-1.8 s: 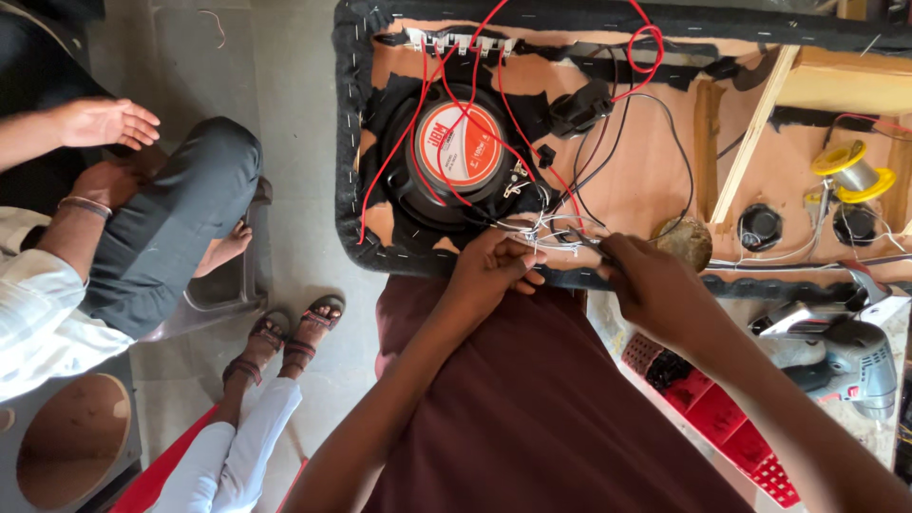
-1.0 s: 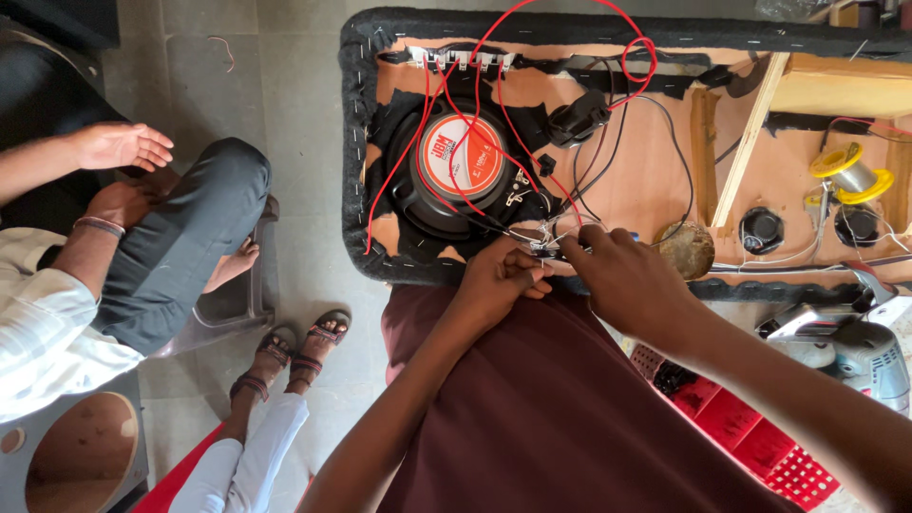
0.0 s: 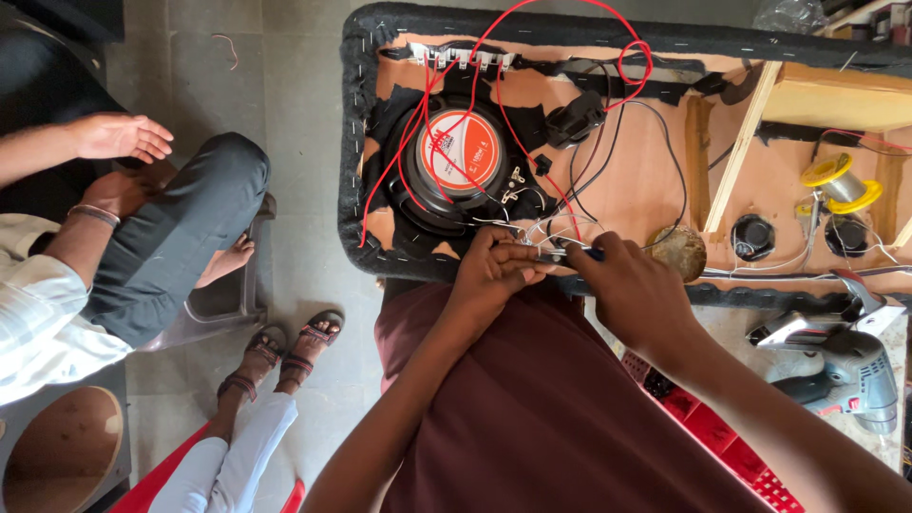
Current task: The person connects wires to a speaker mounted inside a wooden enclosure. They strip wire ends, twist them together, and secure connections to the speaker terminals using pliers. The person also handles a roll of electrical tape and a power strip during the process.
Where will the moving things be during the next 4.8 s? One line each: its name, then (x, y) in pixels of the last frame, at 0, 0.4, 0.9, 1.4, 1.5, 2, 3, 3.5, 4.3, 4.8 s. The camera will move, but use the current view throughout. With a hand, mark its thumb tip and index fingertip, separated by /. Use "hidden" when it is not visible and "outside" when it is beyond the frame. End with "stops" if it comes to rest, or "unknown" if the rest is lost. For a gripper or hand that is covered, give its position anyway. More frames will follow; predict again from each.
blue-handled wire stripper pliers: (579, 254) (584, 258) (610, 200) (553, 183) (558, 191) (571, 201) (564, 231) (568, 236) (577, 241) (589, 245)
bunch of thin white wires: (540, 247) (553, 244) (560, 242) (518, 228) (523, 235) (523, 237) (547, 241) (547, 242) (546, 228) (542, 228)
left hand: (530, 269)/(518, 238) (559, 256)/(538, 251) (543, 263)/(537, 252) (508, 213)/(502, 223) (507, 220)/(496, 229) (503, 239)/(492, 228) (533, 252)/(529, 207) (533, 244)/(525, 212) (549, 229)/(527, 241) (532, 232)/(525, 226)
right hand: (602, 283)/(576, 250) (592, 272)/(588, 256) (580, 211)/(589, 201) (525, 214)/(537, 191) (529, 221)/(540, 198) (535, 222)/(545, 202) (593, 248)/(570, 221) (579, 246)/(574, 229) (561, 242)/(565, 229) (598, 263)/(586, 230)

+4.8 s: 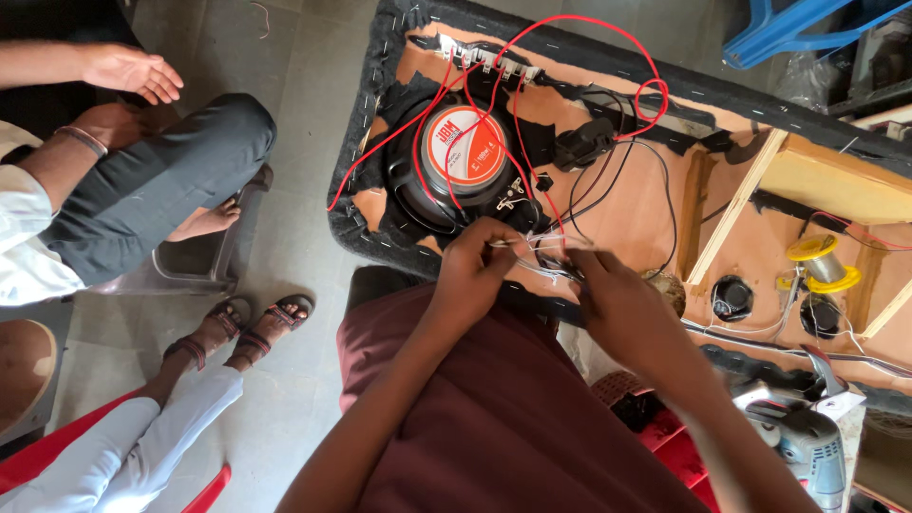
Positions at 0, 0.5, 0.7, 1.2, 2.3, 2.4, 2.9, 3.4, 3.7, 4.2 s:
blue-handled wire stripper pliers: (573, 271) (642, 244) (649, 256) stops
bunch of thin white wires: (530, 245) (521, 249) (523, 252) (518, 249) (512, 244) stops
left hand: (520, 248)/(514, 240) (510, 236)/(513, 229) (505, 238)/(509, 229) (500, 250)/(511, 238) (510, 241)/(499, 237) stops
right hand: (578, 291)/(573, 257) (627, 246)/(639, 217) (539, 271)/(543, 243) (547, 263)/(519, 250) (525, 243)/(525, 228) (528, 246)/(525, 233) (538, 252)/(520, 233) (532, 258)/(522, 243) (520, 239)/(520, 230) (541, 253)/(520, 231)

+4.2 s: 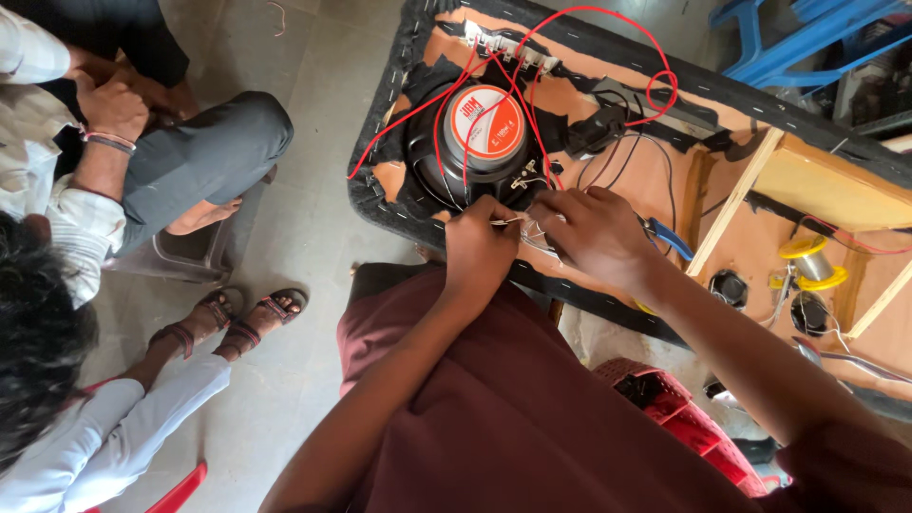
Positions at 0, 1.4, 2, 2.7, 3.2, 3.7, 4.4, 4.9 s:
right hand: (552, 232)/(534, 207) (541, 222)/(530, 194) (546, 240)/(538, 223) (522, 208)/(518, 177) (554, 233)/(533, 213) (549, 234)/(539, 222) (528, 207)/(529, 185) (550, 227)/(539, 216)

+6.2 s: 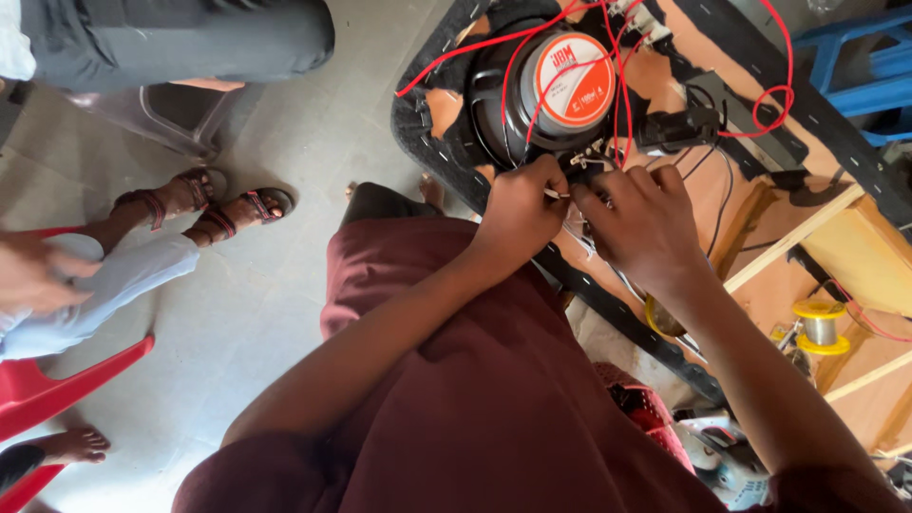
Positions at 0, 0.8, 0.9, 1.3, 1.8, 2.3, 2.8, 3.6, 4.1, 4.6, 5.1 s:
bunch of thin white wires: (566, 198) (547, 195) (549, 198) (605, 167) (644, 168) (643, 175) (632, 219) (602, 214) stops
roll of black electrical tape: hidden hidden hidden hidden hidden hidden (607, 473) (517, 321) (518, 241) (570, 246) (558, 300)
left hand: (566, 195)/(560, 184) (523, 173)/(513, 162) (526, 173)/(519, 160) (550, 193)/(596, 160) (561, 173)/(591, 165) (570, 168)/(604, 160) (577, 151)/(599, 147) (494, 345)/(523, 316) (471, 317)/(555, 216) (516, 324)/(590, 199) (510, 335)/(616, 271)
right hand: (590, 217)/(576, 189) (569, 204)/(569, 193) (566, 211)/(565, 197) (552, 215)/(564, 195) (568, 188)/(593, 185) (546, 214)/(561, 194) (560, 247)/(581, 226) (502, 363)/(528, 344) (577, 336)/(608, 352) (557, 334)/(581, 356) (514, 343)/(504, 340)

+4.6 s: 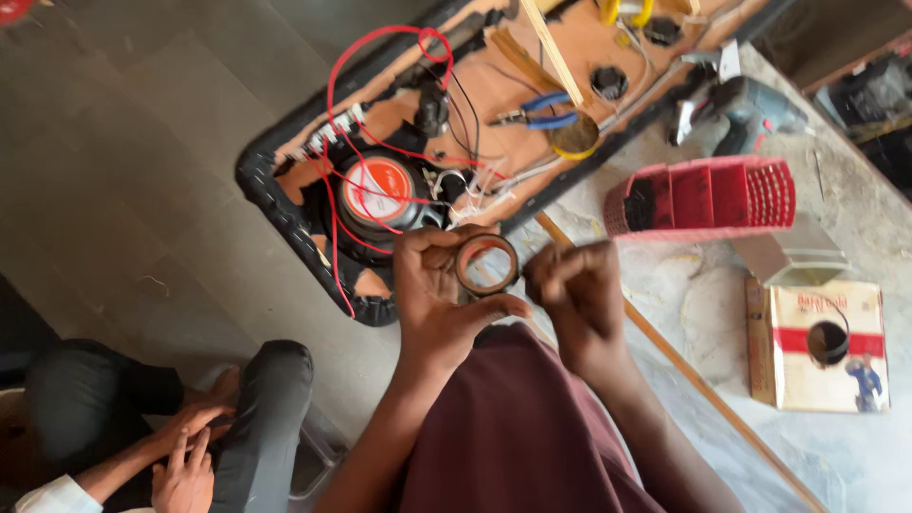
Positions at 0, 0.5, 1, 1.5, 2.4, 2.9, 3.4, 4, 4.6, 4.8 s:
roll of black electrical tape: (486, 264) (528, 262) hidden hidden hidden hidden hidden hidden hidden hidden
piece of black tape: hidden hidden hidden (642, 396) (466, 210) (466, 211) (469, 206) (475, 200) stops
left hand: (528, 315)/(459, 237) (543, 304)/(515, 226) (531, 293)/(510, 300) (718, 274)/(702, 260) (474, 221)/(455, 207) (467, 223)/(459, 204) (472, 222)/(458, 194) (478, 231)/(457, 186) (475, 216)/(456, 181) (478, 216)/(457, 183)
right hand: (543, 289)/(563, 278) (550, 303)/(549, 303) (506, 334)/(502, 337) (652, 380)/(624, 385) (484, 205)/(479, 186) (476, 206)/(476, 187) (476, 216)/(480, 173) (484, 209)/(490, 182) (471, 196)/(472, 163) (482, 201)/(487, 172)

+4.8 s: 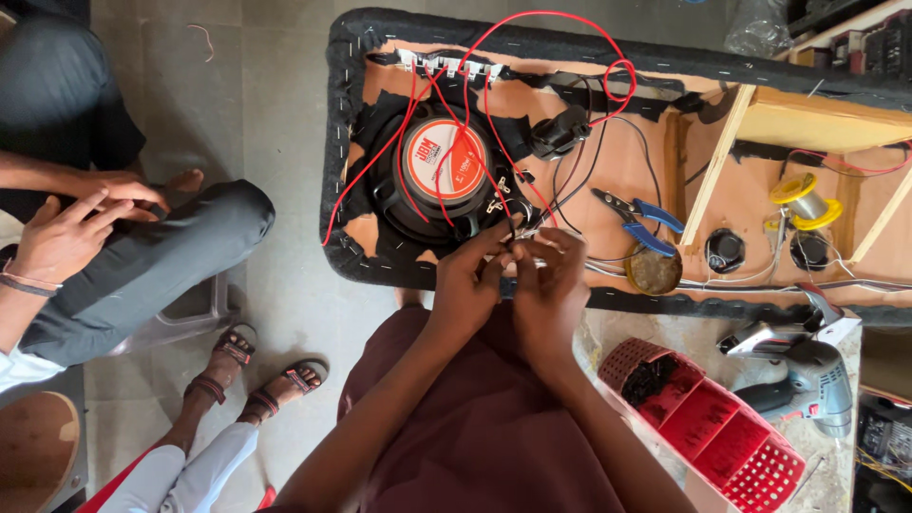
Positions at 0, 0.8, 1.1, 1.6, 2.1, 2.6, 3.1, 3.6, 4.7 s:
bunch of thin white wires: (523, 252) (536, 247) (531, 232) (528, 235) (521, 233) (521, 246) (545, 228) stops
left hand: (503, 260)/(512, 217) (508, 228)/(523, 233) (512, 225)/(518, 234) (512, 220)/(515, 227) (512, 225)/(513, 232) (508, 239)/(505, 240) (505, 209)/(492, 205) (580, 151)/(574, 108) (569, 145)/(575, 115)
right hand: (517, 251)/(546, 231) (521, 245)/(555, 231) (522, 232)/(538, 219) (505, 250)/(509, 242) (506, 251)/(515, 247) (505, 256)/(509, 248) (624, 258)/(618, 244) (600, 142)/(606, 130) (589, 137)/(590, 126)

